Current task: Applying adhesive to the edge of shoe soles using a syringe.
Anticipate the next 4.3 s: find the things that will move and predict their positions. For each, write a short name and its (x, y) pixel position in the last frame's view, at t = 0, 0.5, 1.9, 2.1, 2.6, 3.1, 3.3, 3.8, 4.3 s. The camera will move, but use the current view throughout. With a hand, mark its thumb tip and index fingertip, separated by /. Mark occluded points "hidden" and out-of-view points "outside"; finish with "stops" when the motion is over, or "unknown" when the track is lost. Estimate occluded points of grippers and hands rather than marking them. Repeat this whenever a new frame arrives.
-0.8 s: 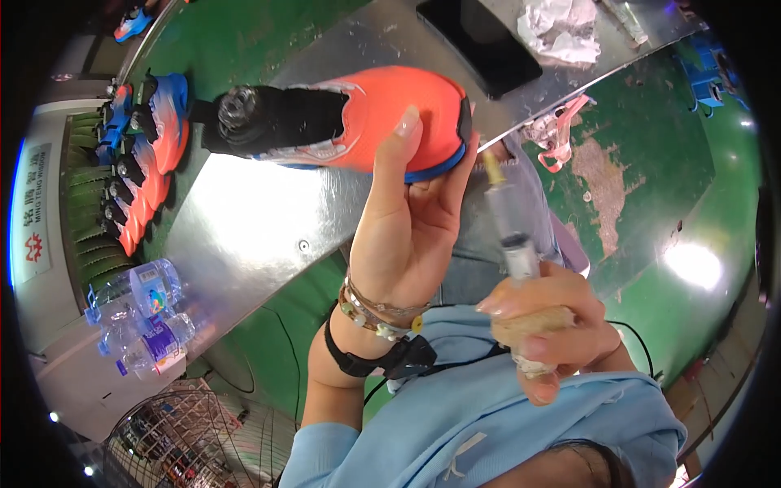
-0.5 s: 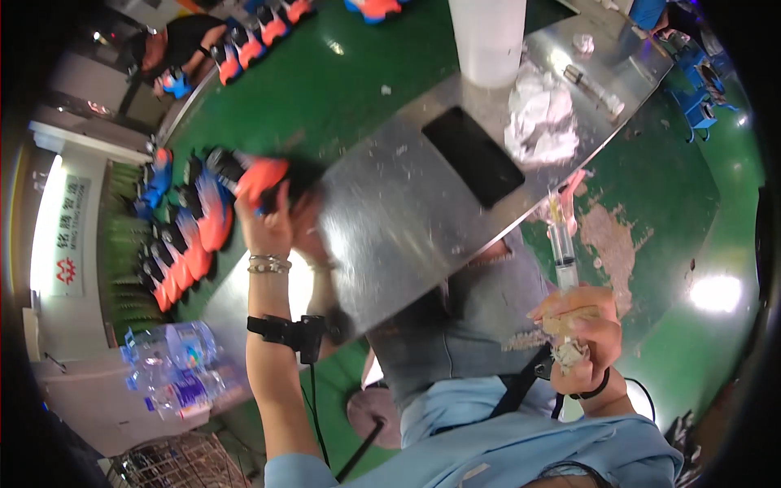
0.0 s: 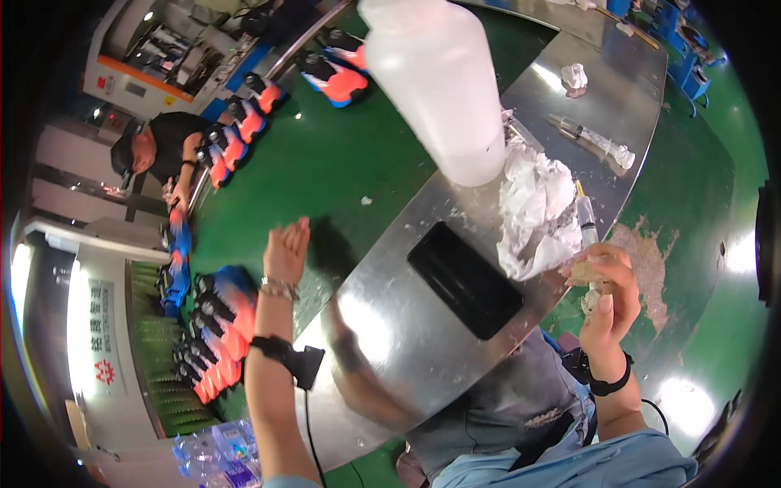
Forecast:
coral and blue sneaker: (333, 78) hidden outside outside (303, 473) (305, 452) (311, 444) (327, 417) (337, 399)
clear syringe with yellow tip: (587, 222) (597, 258) outside outside (415, 476) (394, 447) (402, 450) (430, 446) (408, 427)
left hand: (274, 224)/(293, 222) (321, 112)/(329, 114) (331, 476)/(265, 448) outside/(278, 450) outside/(251, 407) (244, 440)/(218, 364) (229, 426)/(219, 356) (204, 370)/(206, 337) (255, 376)/(260, 359)
right hand: (603, 298)/(590, 265) (629, 332)/(616, 302) unknown

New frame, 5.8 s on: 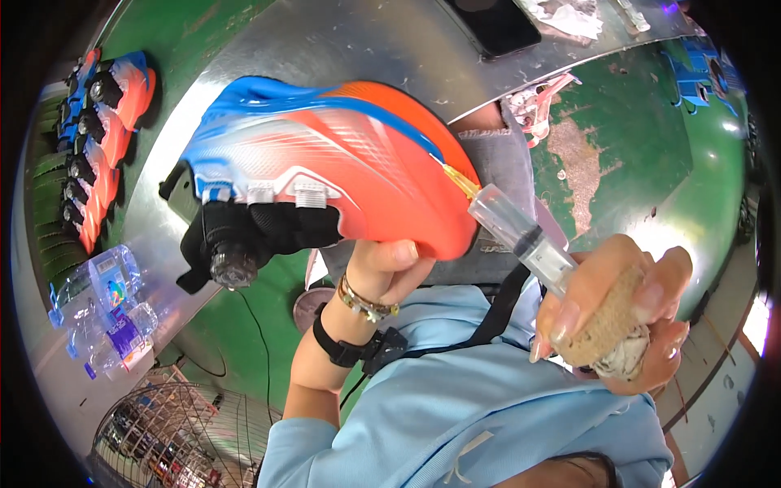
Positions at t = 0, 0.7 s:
coral and blue sneaker: (323, 171) (350, 107)
clear syringe with yellow tip: (520, 235) (556, 196)
left hand: (401, 252)/(421, 161) (408, 108)/(437, 62)
right hand: (683, 345)/(634, 284) (630, 406)/(631, 334)

